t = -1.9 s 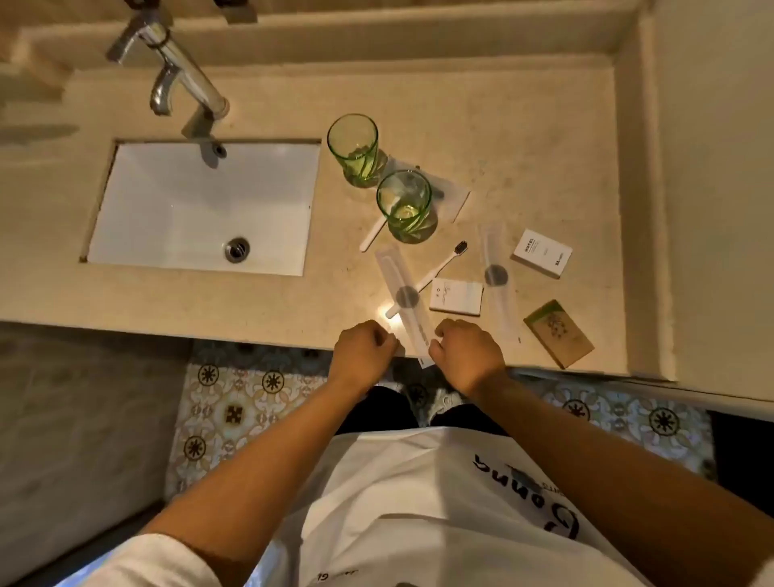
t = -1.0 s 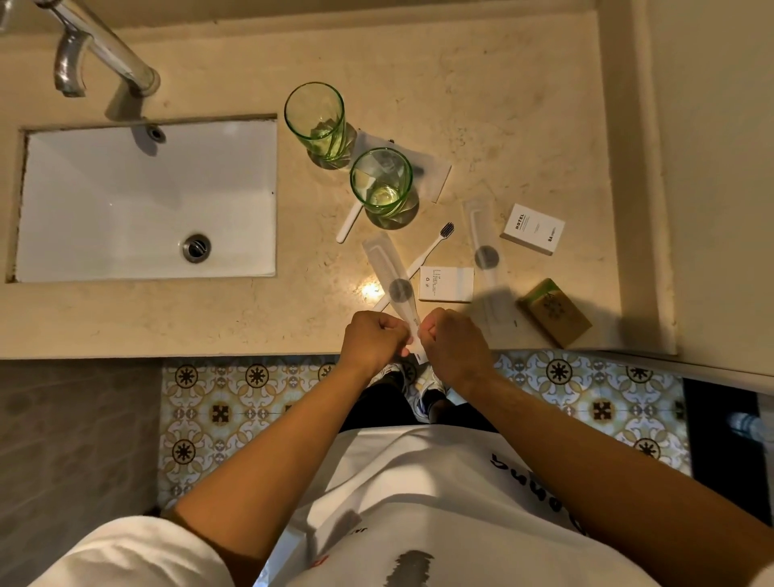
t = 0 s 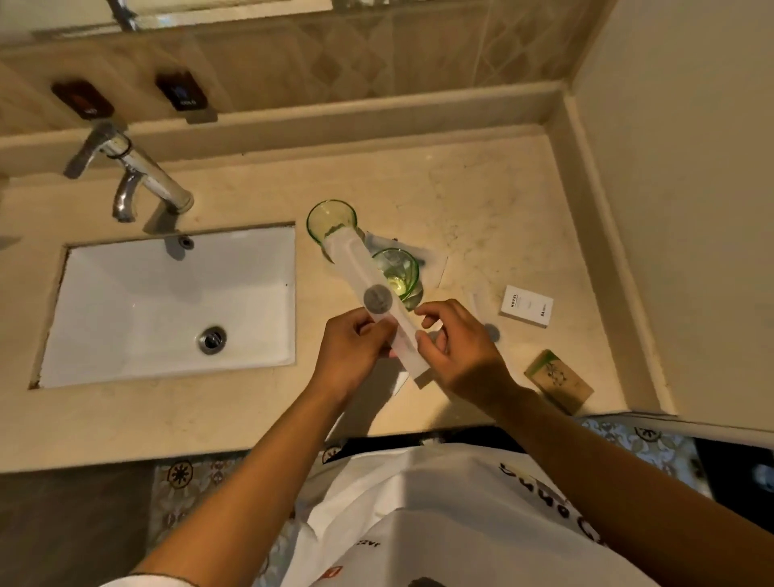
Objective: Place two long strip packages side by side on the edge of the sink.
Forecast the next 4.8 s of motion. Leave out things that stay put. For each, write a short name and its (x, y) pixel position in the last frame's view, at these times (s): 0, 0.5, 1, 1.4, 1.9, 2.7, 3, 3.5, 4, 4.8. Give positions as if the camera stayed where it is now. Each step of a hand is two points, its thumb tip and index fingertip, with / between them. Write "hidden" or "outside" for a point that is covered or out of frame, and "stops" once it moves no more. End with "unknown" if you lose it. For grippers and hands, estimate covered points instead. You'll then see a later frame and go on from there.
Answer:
long translucent strip package: (379, 300) (497, 207) (524, 168) (528, 167) (541, 161) stops
left hand: (393, 318)/(402, 314) (492, 227)/(487, 237) (523, 184)/(520, 187) (527, 179)/(516, 190) (538, 168)/(516, 178) (541, 182)/(538, 150) (543, 183)/(539, 149) (549, 185)/(542, 148) (540, 188)/(530, 154) (468, 349)/(461, 340)
right hand: (421, 328)/(425, 315) (511, 259)/(511, 263) (542, 204)/(535, 210) (540, 205)/(535, 213) (549, 204)/(564, 199) (508, 220)/(541, 192) (510, 218)/(543, 193) (513, 216)/(549, 193) (519, 233)/(547, 206) (496, 349)/(506, 335)

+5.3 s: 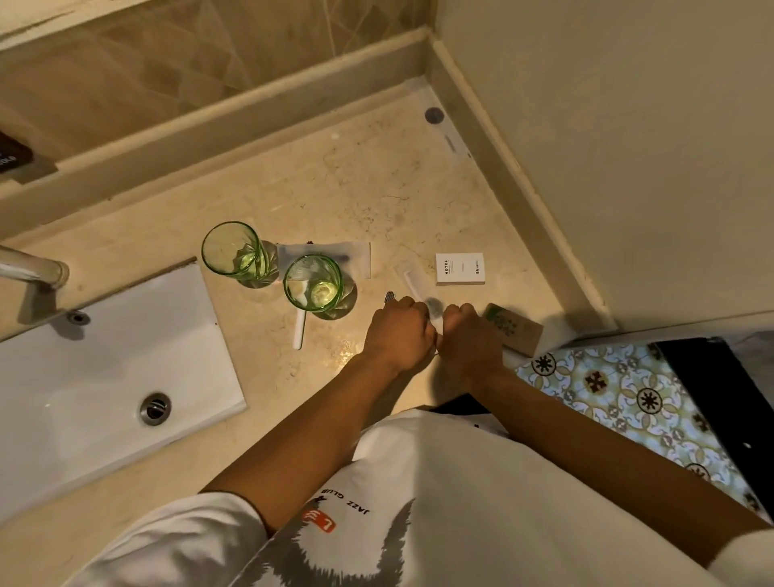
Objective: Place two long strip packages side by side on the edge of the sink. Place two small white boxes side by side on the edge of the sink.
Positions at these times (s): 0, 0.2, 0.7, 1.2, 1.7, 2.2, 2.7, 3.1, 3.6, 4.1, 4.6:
long translucent strip package: (433, 309) (434, 309) (429, 297) (415, 214) (414, 152) (407, 140) (412, 136) stops
left hand: (425, 323)/(421, 319) (425, 317)/(421, 321) (421, 288)/(420, 284) (399, 202)/(398, 191) (406, 142)/(400, 129) (400, 123)/(398, 122) (414, 150)/(413, 128) (416, 147)/(414, 124) (415, 142)/(410, 120) (421, 204)/(417, 193) (433, 281)/(437, 267)
right hand: (447, 326)/(452, 322) (443, 320)/(450, 323) (444, 308)/(449, 309) (436, 236)/(444, 228) (436, 178)/(436, 194) (430, 167)/(432, 176) (422, 175)/(425, 158) (427, 169)/(423, 158) (431, 171)/(428, 158) (458, 212)/(452, 202) (480, 282)/(486, 256)

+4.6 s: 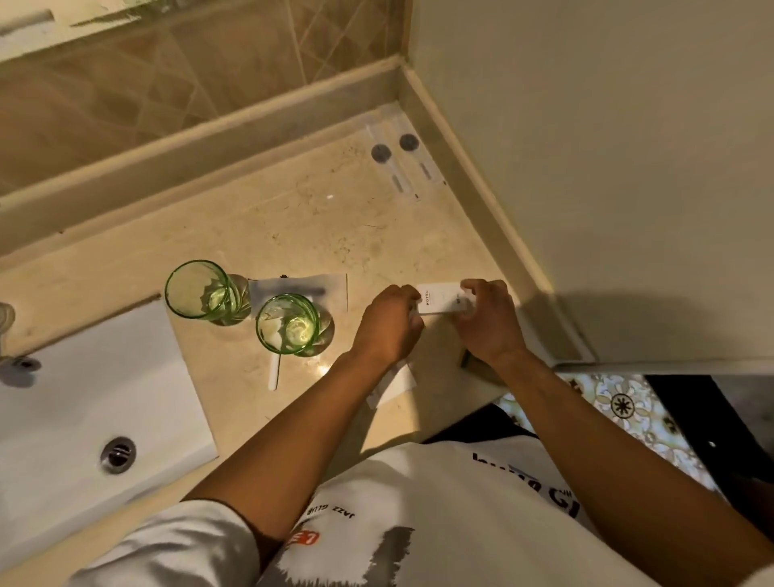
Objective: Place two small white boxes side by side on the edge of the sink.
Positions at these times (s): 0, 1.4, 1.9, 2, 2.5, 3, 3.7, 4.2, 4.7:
small white box with HOTEL print: (441, 298) (347, 174) (331, 147) (330, 143) stops
left hand: (412, 315)/(416, 298) (328, 176)/(325, 167) (313, 150)/(315, 142) (314, 149)/(314, 143) (312, 147)/(314, 141) (313, 147)/(315, 143) (361, 190)/(372, 187) (387, 334)/(395, 335) (387, 394)/(388, 367)
right hand: (460, 314)/(464, 286) (342, 196)/(366, 180) (326, 162)/(352, 152) (325, 160)/(350, 148) (337, 164)/(347, 148) (341, 165)/(349, 150) (404, 222)/(400, 207) (409, 350)/(403, 336) (410, 390)/(414, 365)

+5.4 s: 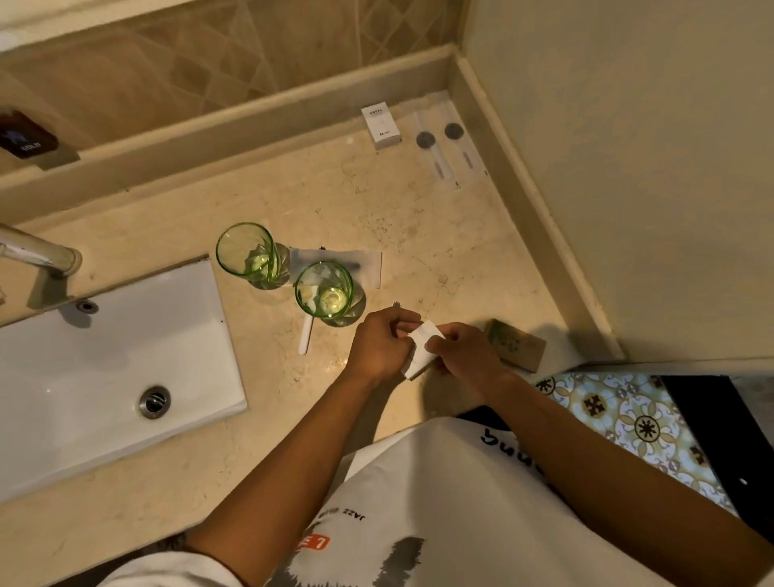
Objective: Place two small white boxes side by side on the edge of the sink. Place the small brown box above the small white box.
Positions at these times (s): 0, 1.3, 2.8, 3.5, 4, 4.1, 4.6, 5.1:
small white box with grey stripe: (422, 347) (349, 151) (351, 138) stops
left hand: (399, 346)/(416, 322) (338, 148)/(330, 151) (346, 154)/(345, 143) (348, 155)/(349, 142) (355, 157)/(336, 125) (356, 159)/(339, 126) (460, 241)/(462, 233) (494, 339)/(489, 319)
right hand: (431, 343)/(427, 347) (363, 155)/(371, 142) (363, 171)/(364, 151) (388, 154)/(385, 129) (392, 147)/(393, 118) (403, 150)/(402, 124) (515, 271)/(508, 258) (528, 350)/(546, 340)

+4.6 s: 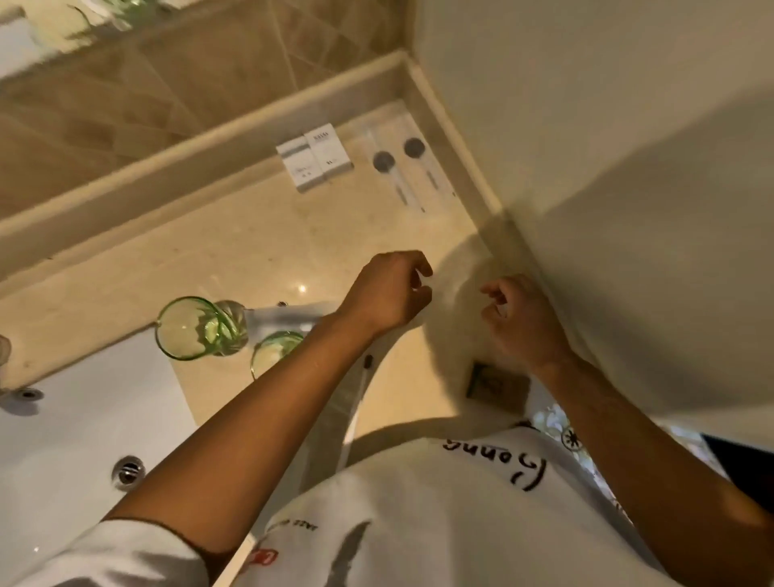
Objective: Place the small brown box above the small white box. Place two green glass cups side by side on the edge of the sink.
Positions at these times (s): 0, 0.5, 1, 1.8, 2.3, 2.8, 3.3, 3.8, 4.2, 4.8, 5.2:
small brown box with green end: (498, 387) (501, 387) (431, 300) (307, 143) stops
green glass cup: (277, 353) (277, 353) (277, 353) (277, 353) (277, 353) (277, 353) (277, 353) (277, 353) (286, 364) (282, 353) (213, 247)
left hand: (426, 290)/(428, 278) (474, 385)/(467, 359) (418, 319)/(399, 284) (298, 171)/(282, 152) (294, 167)/(276, 148) (290, 176)/(265, 152) (269, 273)/(273, 275) (239, 414)/(240, 408) (291, 399)/(254, 366) (288, 384)/(257, 348) (222, 291)/(173, 244)
right hand: (490, 310)/(481, 294) (511, 391)/(529, 374) (451, 314)/(466, 275) (333, 146)/(328, 130) (326, 148)/(325, 124) (342, 163)/(348, 131) (347, 284)/(334, 272) (326, 384)/(313, 344) (306, 382)/(288, 341) (308, 370)/(286, 329) (245, 274)/(226, 214)

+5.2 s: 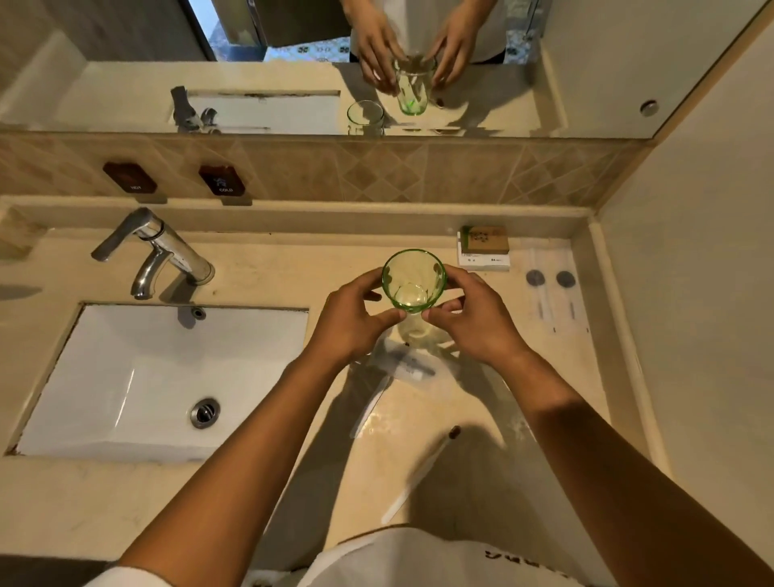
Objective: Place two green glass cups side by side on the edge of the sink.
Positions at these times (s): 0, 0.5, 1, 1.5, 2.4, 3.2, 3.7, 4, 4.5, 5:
green glass cup: (414, 282) (406, 246) (409, 231) (410, 230) (399, 230) stops
green glass cup: (345, 329) (345, 329) (345, 329) (345, 329) (345, 329) (345, 329) (345, 328) (340, 302) (340, 247) (339, 233)
left hand: (403, 314)/(389, 267) (393, 272)/(385, 242) (395, 258)/(390, 230) (397, 255)/(390, 230) (386, 255)/(380, 228) (308, 341)/(309, 325) (332, 368)/(325, 324) (329, 336)/(320, 298) (334, 267)/(320, 239) (334, 252)/(321, 224)
right hand: (427, 311)/(436, 265) (414, 270)/(424, 241) (412, 251)/(418, 226) (410, 247)/(418, 222) (405, 252)/(409, 230) (391, 364)/(390, 345) (360, 352)/(353, 321) (351, 319)/(346, 297) (347, 260)/(344, 246) (341, 254)/(348, 233)

